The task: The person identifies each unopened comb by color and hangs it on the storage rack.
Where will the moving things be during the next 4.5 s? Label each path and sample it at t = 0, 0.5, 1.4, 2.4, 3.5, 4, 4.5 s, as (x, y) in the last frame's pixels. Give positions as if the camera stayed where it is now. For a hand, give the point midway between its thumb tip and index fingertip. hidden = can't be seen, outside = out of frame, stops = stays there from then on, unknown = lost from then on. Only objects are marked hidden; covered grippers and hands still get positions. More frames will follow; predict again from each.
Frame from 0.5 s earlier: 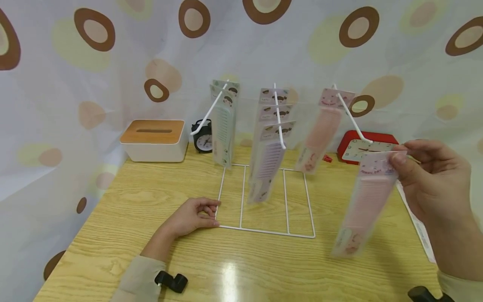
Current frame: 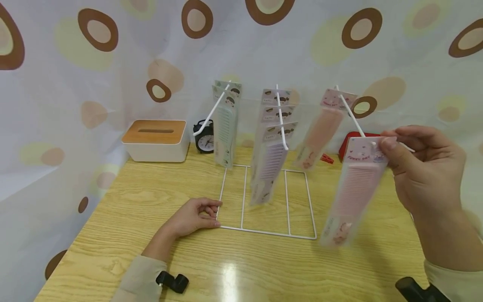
pink comb in clear packaging: (354, 191) (339, 158) (328, 146) stops
pink comb in clear packaging: (420, 223) (420, 223) (420, 223) (418, 223) (402, 241) (390, 230) (386, 221)
right hand: (386, 138) (366, 117) (380, 129) (398, 188) (390, 190) (406, 172) (406, 151)

